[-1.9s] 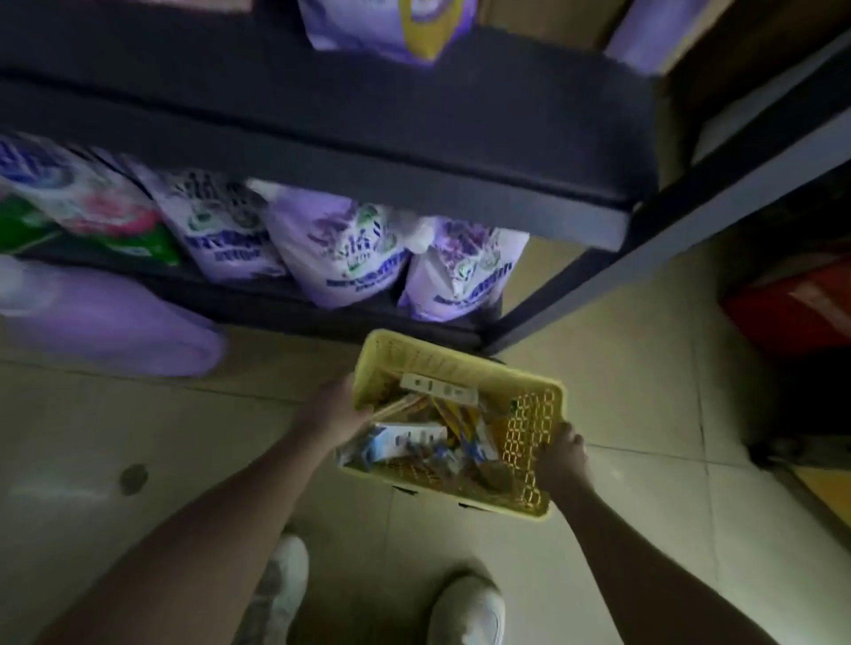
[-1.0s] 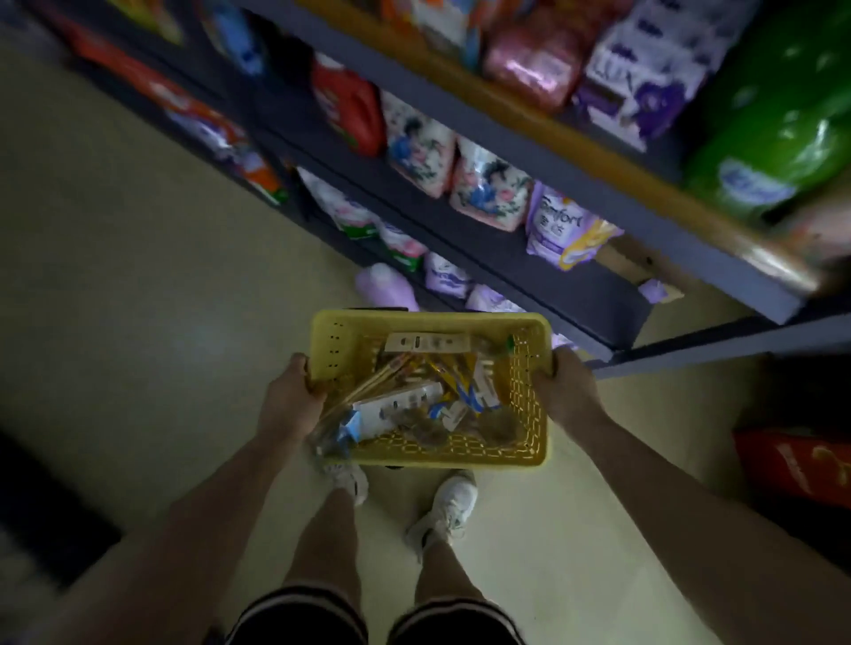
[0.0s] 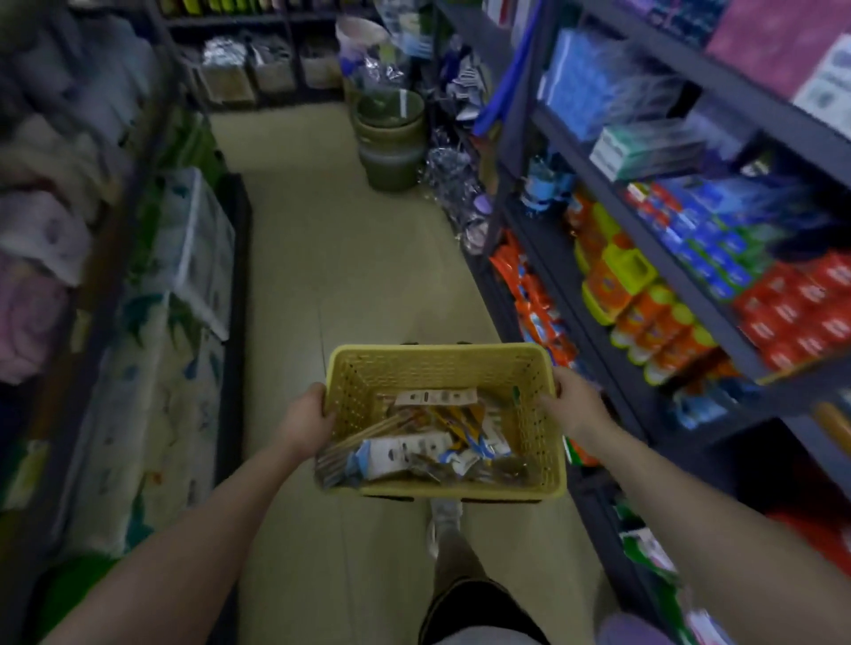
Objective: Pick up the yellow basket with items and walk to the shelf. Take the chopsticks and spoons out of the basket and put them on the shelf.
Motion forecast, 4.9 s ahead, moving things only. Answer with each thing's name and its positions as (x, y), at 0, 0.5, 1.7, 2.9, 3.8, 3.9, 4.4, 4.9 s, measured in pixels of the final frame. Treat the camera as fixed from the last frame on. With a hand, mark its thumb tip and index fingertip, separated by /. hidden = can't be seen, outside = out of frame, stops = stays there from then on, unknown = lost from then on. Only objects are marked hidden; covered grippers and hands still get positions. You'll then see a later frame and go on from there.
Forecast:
yellow plastic basket: (444, 420) (378, 195) (378, 27) (394, 100) stops
bundle of green-tagged chopstick packs with a spoon: (370, 435) (370, 435) (370, 435) (370, 435) (379, 106) (376, 105) (376, 96) (378, 90)
left hand: (335, 409)/(331, 398) (304, 183)/(298, 178) (340, 9)/(338, 11) (374, 79)/(374, 84) (379, 105)/(377, 109) (379, 104)/(377, 107) (375, 98)/(375, 96) (373, 90)/(369, 93)
right hand: (538, 400)/(538, 397) (440, 169)/(439, 171) (415, 23)/(417, 20) (422, 103)/(420, 104) (384, 110)/(381, 112) (388, 106)/(383, 110) (387, 113)/(384, 112) (382, 113)/(384, 118)

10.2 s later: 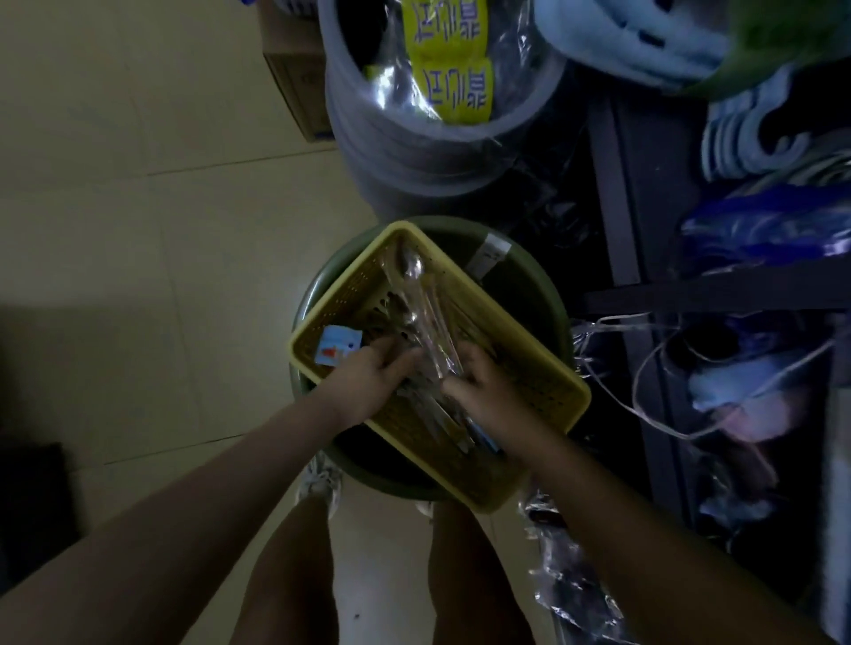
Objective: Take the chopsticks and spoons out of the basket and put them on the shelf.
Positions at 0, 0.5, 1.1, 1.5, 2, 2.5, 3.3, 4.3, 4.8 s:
bunch of packaged spoons with white and blue cards: (386, 343) (380, 340) (345, 373) (341, 385) (327, 398) hidden hidden hidden hidden
single green-tagged chopstick pack: hidden hidden (443, 385) (427, 391) (463, 424) hidden hidden hidden hidden
packaged spoon with white card: hidden hidden hidden (422, 389) (440, 383) hidden hidden hidden hidden
left hand: (421, 350)/(421, 347) (415, 323)/(396, 304) (381, 355)/(358, 319) (383, 359)/(359, 344) (377, 383)/(385, 352) unknown
right hand: (434, 378)/(433, 345) (440, 343)/(449, 326) (406, 375)/(428, 376) (406, 402)/(415, 381) (438, 425)/(437, 397) unknown

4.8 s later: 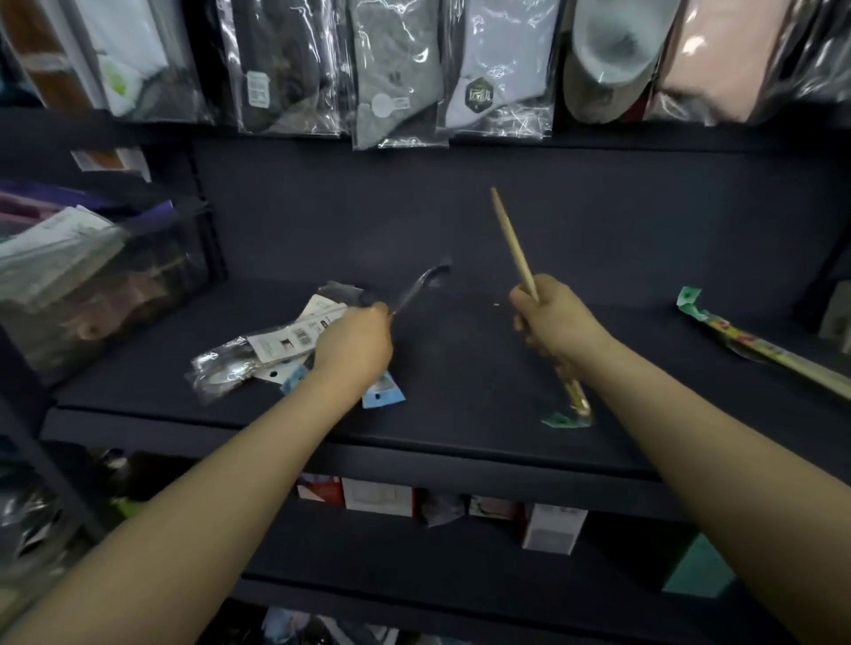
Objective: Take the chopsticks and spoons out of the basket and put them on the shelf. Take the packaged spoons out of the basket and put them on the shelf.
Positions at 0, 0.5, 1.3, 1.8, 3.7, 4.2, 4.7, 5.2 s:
single green-tagged chopstick pack: (539, 306) (835, 379) (796, 434) hidden hidden hidden hidden hidden
clear-wrapped spoon with blue tag: (396, 326) (377, 355) (377, 355) hidden hidden hidden hidden hidden
left hand: (376, 319)/(375, 321) (686, 370)/(696, 353) (338, 644)/(349, 612) outside outside outside outside outside
right hand: (516, 288)/(513, 301) (810, 381)/(788, 357) (403, 566)/(389, 567) outside outside outside outside outside

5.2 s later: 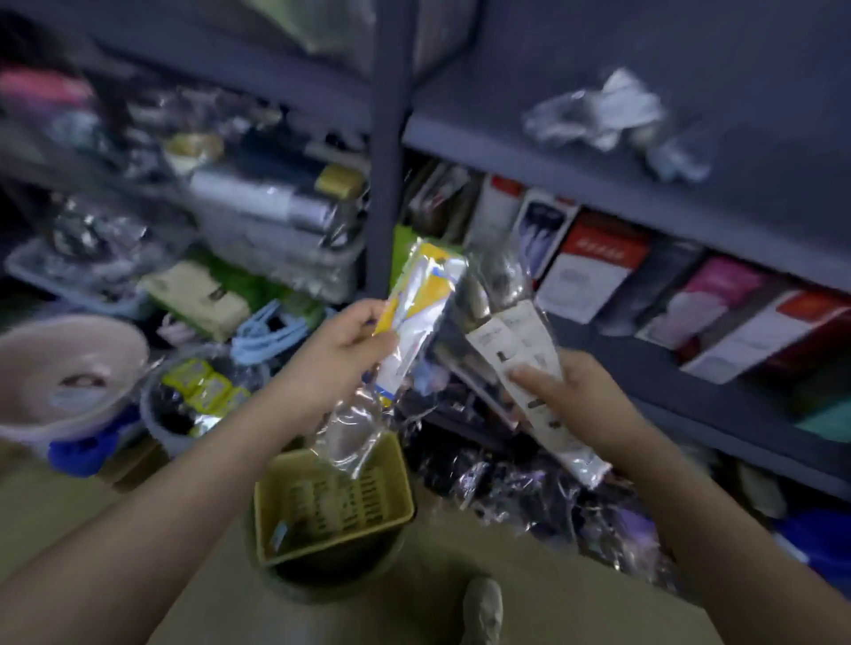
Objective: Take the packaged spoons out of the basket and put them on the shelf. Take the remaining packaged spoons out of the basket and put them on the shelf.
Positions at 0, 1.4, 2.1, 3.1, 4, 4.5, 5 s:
packaged spoon with yellow and blue card: (396, 343) (534, 92) (485, 70) stops
packaged spoons with white cards: (527, 359) (664, 112) (567, 96) stops
clear-wrapped spoon with blue cartoon tag: (286, 532) (286, 532) (286, 532) hidden (285, 507) (261, 477) (346, 274)
pair of packaged spoons with white and yellow cards: hidden hidden hidden hidden (334, 520) (338, 475) (436, 227)
left hand: (398, 339)/(408, 334) (588, 140)/(588, 87) (309, 342)/(309, 334) (300, 524)/(302, 509) (290, 490)/(300, 492) (269, 463)/(276, 480) (350, 282)/(374, 272)
right hand: (512, 367)/(510, 382) (603, 160)/(632, 114) (359, 335)/(365, 345) (351, 486)/(345, 481) (344, 534)/(366, 525) (352, 490)/(344, 477) (459, 290)/(454, 273)

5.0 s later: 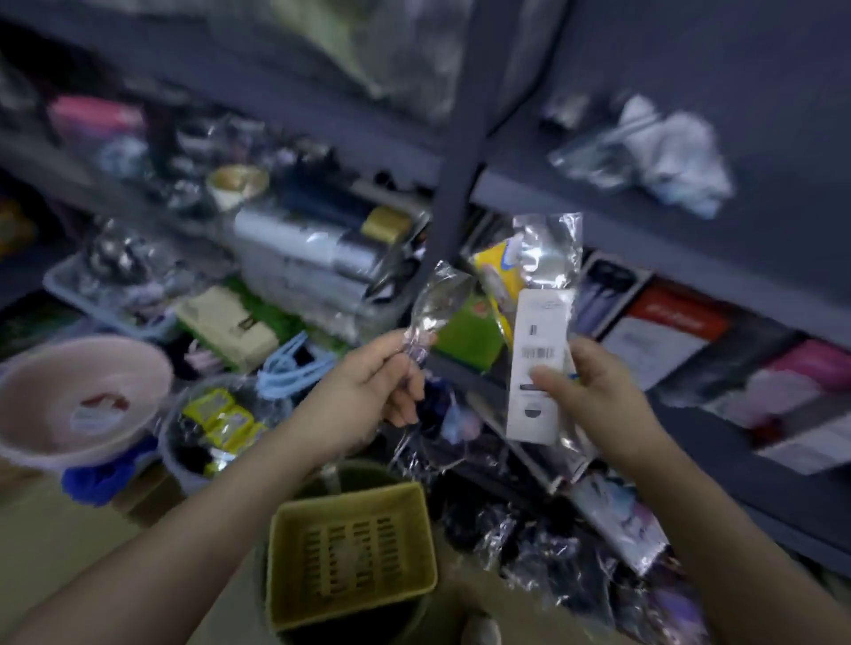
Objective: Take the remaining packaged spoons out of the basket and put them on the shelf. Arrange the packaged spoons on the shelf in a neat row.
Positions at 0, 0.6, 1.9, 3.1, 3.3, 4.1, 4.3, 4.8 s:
packaged spoon with yellow and blue card: (565, 110) (565, 110) (623, 139) (587, 140) (580, 140) (590, 114) stops
clear-wrapped spoon with blue cartoon tag: (406, 352) (702, 113) (735, 201) (735, 201) (735, 201) (739, 136) (757, 166) (820, 131)
pair of packaged spoons with white and yellow cards: (540, 332) (789, 116) outside stops
left hand: (405, 355)/(434, 347) (657, 125)/(686, 101) (614, 166)/(599, 161) (590, 134)/(573, 136) (588, 128)/(576, 111) (696, 130)/(675, 145) (698, 163)/(688, 174) (776, 165)/(775, 154)
right hand: (529, 370)/(528, 356) (722, 143)/(720, 135) (678, 136)/(654, 133) (705, 176)/(673, 159) (693, 188)/(662, 161) (715, 145)/(715, 130) (719, 176)/(705, 146) (788, 178)/(781, 186)

